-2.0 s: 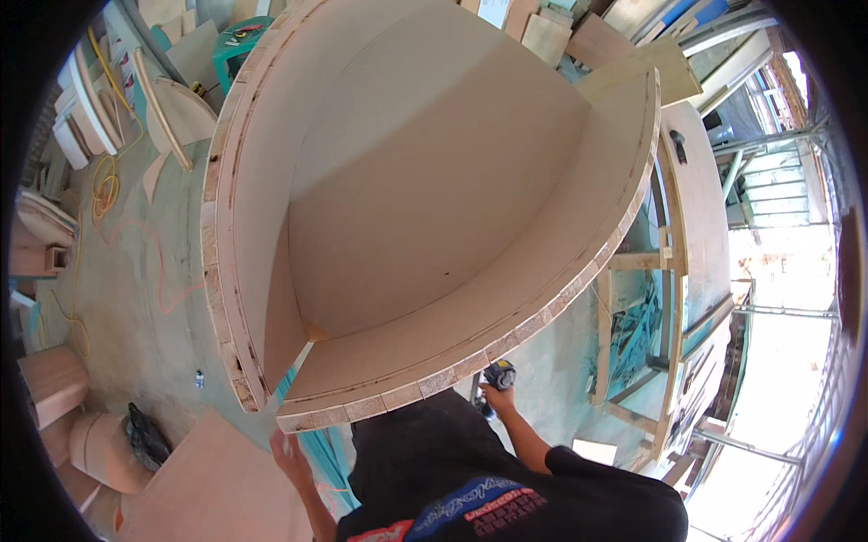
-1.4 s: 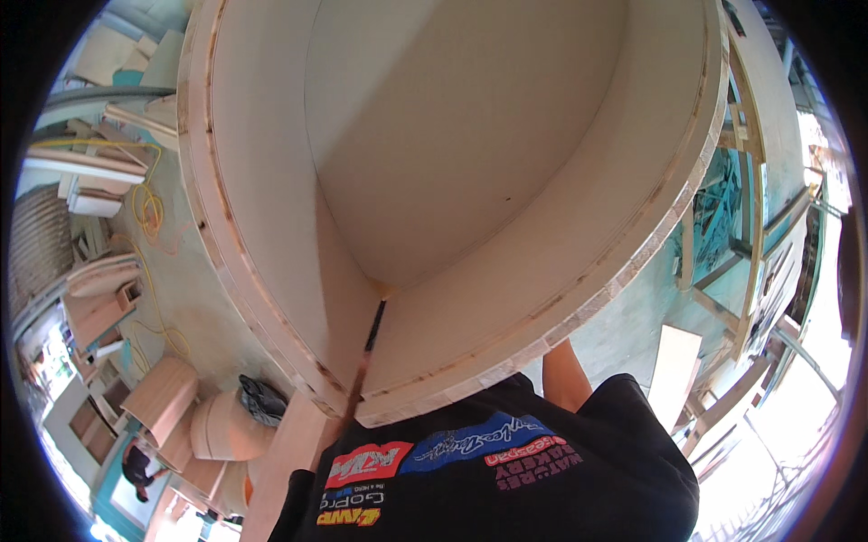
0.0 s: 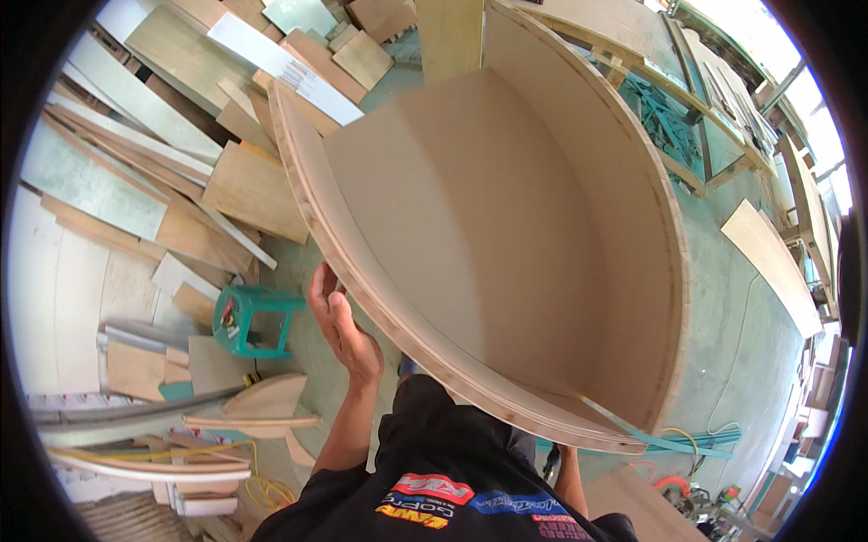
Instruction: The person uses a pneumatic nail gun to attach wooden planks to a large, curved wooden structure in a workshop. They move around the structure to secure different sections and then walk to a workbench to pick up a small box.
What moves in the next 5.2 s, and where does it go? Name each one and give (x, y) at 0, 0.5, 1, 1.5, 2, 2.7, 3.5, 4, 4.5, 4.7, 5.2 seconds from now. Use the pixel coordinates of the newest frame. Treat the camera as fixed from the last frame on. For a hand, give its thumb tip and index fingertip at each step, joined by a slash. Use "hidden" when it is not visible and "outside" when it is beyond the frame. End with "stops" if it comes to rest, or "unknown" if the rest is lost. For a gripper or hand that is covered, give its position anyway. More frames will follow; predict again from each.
blue pneumatic nail gun: (552, 461) (454, 452) (387, 439) (316, 394) (339, 406) (315, 281) (354, 294) (322, 235) (352, 231) (360, 230) (361, 232)
left hand: (330, 294)/(320, 259) (230, 162)/(247, 146) (366, 112)/(362, 114) (376, 112)/(372, 118) (368, 116)/(371, 125) (299, 108)/(320, 100) (289, 83)/(304, 59) (244, 154)/(246, 138) (366, 231)/(375, 205) (371, 235)/(382, 208) (372, 237)/(383, 211)
right hand: (553, 421)/(558, 426) (440, 456)/(446, 458) (377, 429)/(375, 434) (310, 383)/(311, 388) (334, 396)/(330, 396) (298, 278)/(310, 280) (346, 282)/(356, 286) (319, 225)/(335, 224) (322, 212)/(330, 212) (330, 211)/(338, 212) (329, 212)/(338, 211)

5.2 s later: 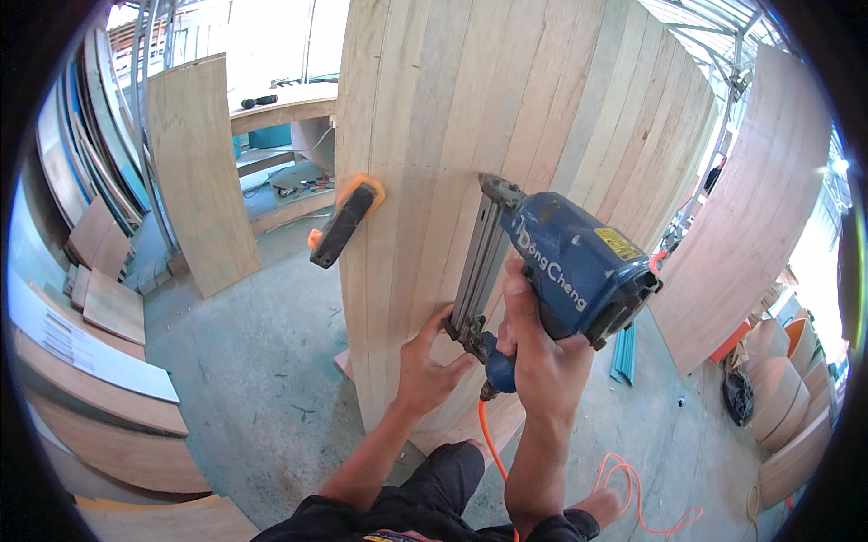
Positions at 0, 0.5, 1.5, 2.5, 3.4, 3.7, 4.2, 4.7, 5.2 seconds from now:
blue pneumatic nail gun: (553, 266) (560, 269) (578, 278) (595, 282) (595, 283) (593, 285) (618, 284) (605, 287) (600, 286)
left hand: (476, 356)/(453, 304) (479, 359)/(453, 306) (487, 361)/(465, 307) (497, 362)/(476, 310) (522, 356)/(503, 308) (519, 356)/(501, 310) (537, 355)/(522, 310) (529, 355)/(516, 311) (532, 353)/(512, 308)
right hand: (518, 281)/(518, 267) (520, 285)/(527, 272) (535, 288)/(536, 279) (560, 282)/(560, 277) (573, 293)/(575, 285) (571, 291)/(572, 284) (605, 285)/(601, 283) (589, 291)/(589, 283) (584, 290)/(584, 283)

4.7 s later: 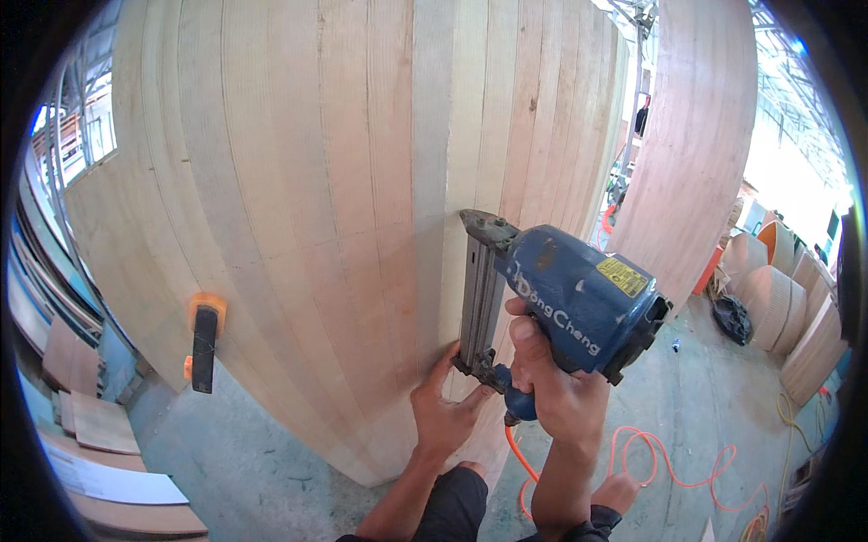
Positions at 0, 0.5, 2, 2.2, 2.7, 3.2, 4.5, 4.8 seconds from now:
blue pneumatic nail gun: (549, 294) (542, 296) (584, 271) (574, 269) (599, 265) (588, 264) (594, 256) (599, 253)
left hand: (489, 385)/(460, 343) (491, 382)/(454, 341) (518, 373)/(482, 326) (509, 370)/(482, 327) (525, 367)/(495, 322) (529, 363)/(502, 320) (538, 354)/(509, 312) (541, 350)/(512, 311)
right hand: (521, 321)/(521, 307) (512, 324)/(514, 310) (572, 284)/(561, 288) (563, 285)/(554, 286) (590, 276)/(577, 280) (576, 275)/(569, 285) (592, 264)/(580, 271) (599, 260)/(586, 266)

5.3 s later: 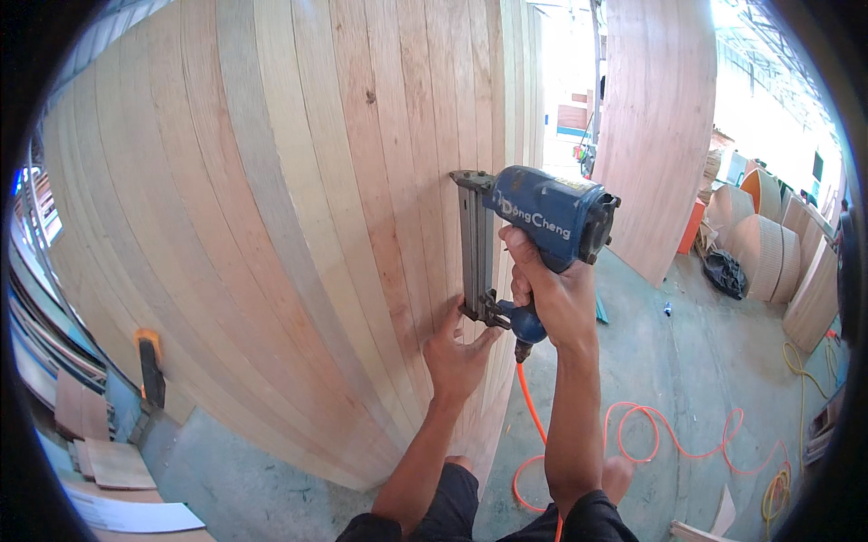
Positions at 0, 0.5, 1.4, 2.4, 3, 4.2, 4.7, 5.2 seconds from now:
blue pneumatic nail gun: (529, 224) (533, 224) (506, 216) (539, 239) (541, 221) (536, 213) stops
left hand: (496, 330)/(463, 295) (499, 327)/(467, 292) (490, 325)/(448, 297) (497, 338)/(461, 303) (506, 322)/(467, 292) (512, 313)/(472, 286) (512, 305)/(475, 281) (516, 305)/(476, 279)
right hand: (511, 230)/(506, 236) (515, 233)/(515, 245) (508, 235)/(506, 240) (517, 253)/(517, 251) (527, 236)/(524, 237) (535, 229)/(531, 225) (546, 210)/(537, 213) (543, 215)/(536, 216)

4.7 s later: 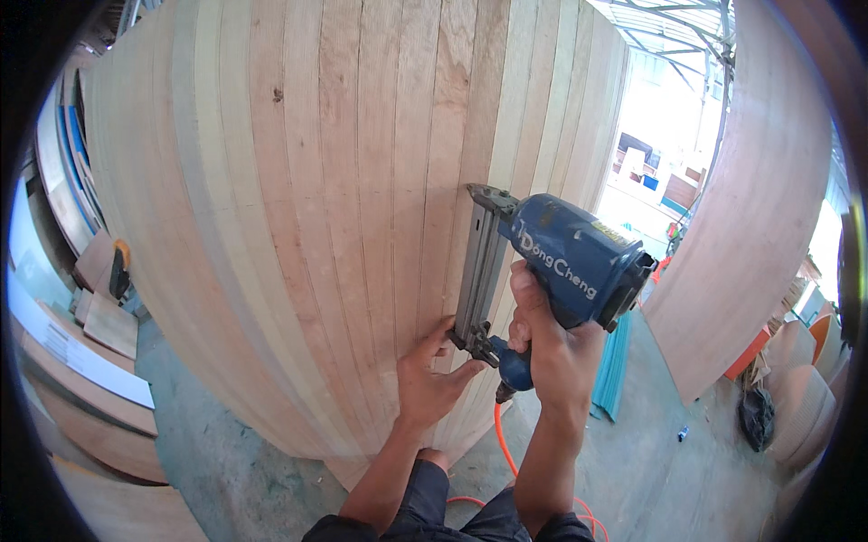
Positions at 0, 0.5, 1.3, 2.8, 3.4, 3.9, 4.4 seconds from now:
blue pneumatic nail gun: (549, 264) (545, 266) (562, 262) (580, 264) (581, 258) stops
left hand: (481, 364)/(452, 320) (484, 366)/(453, 318) (494, 361)/(466, 316) (511, 358)/(482, 312) (521, 350)/(495, 309) (523, 347)/(496, 308) (528, 343)/(500, 305)
right hand: (523, 272)/(520, 273) (520, 277)/(519, 276) (544, 269)/(543, 274) (558, 269)/(559, 275) (577, 258)/(571, 262) (578, 260)/(570, 262) (585, 254)/(576, 259)

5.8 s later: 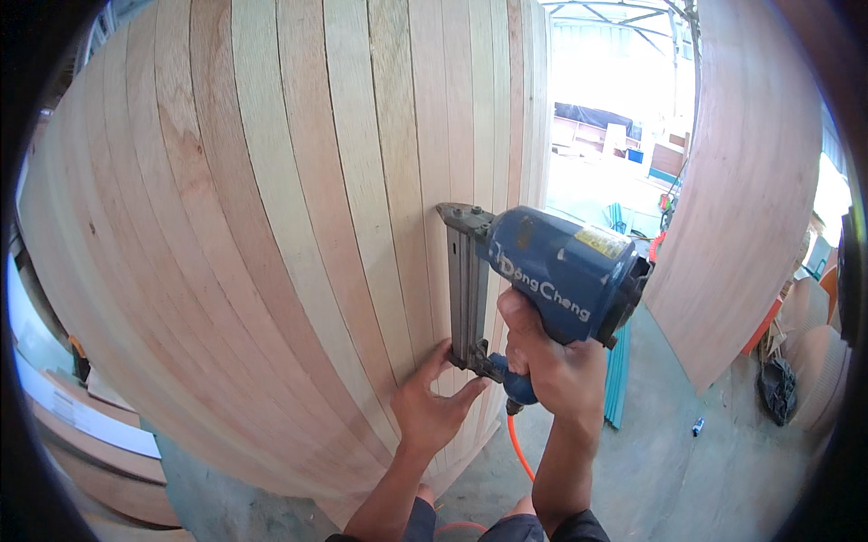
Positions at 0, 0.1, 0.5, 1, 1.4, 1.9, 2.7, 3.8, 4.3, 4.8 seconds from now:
blue pneumatic nail gun: (533, 278) (538, 274) (554, 256) (542, 267) (590, 248) (564, 246) (568, 237) (573, 229) (575, 227) (567, 228)
left hand: (483, 382)/(447, 341) (485, 380)/(448, 340) (497, 371)/(464, 335) (492, 371)/(457, 335) (513, 360)/(477, 327) (514, 355)/(477, 322) (522, 342)/(486, 309) stops
right hand: (511, 293)/(511, 291) (518, 286)/(515, 285) (534, 268)/(528, 272) (518, 278)/(518, 276) (568, 257)/(557, 259) (545, 259)/(539, 263) (554, 245)/(547, 249) (564, 234)/(555, 243) stops

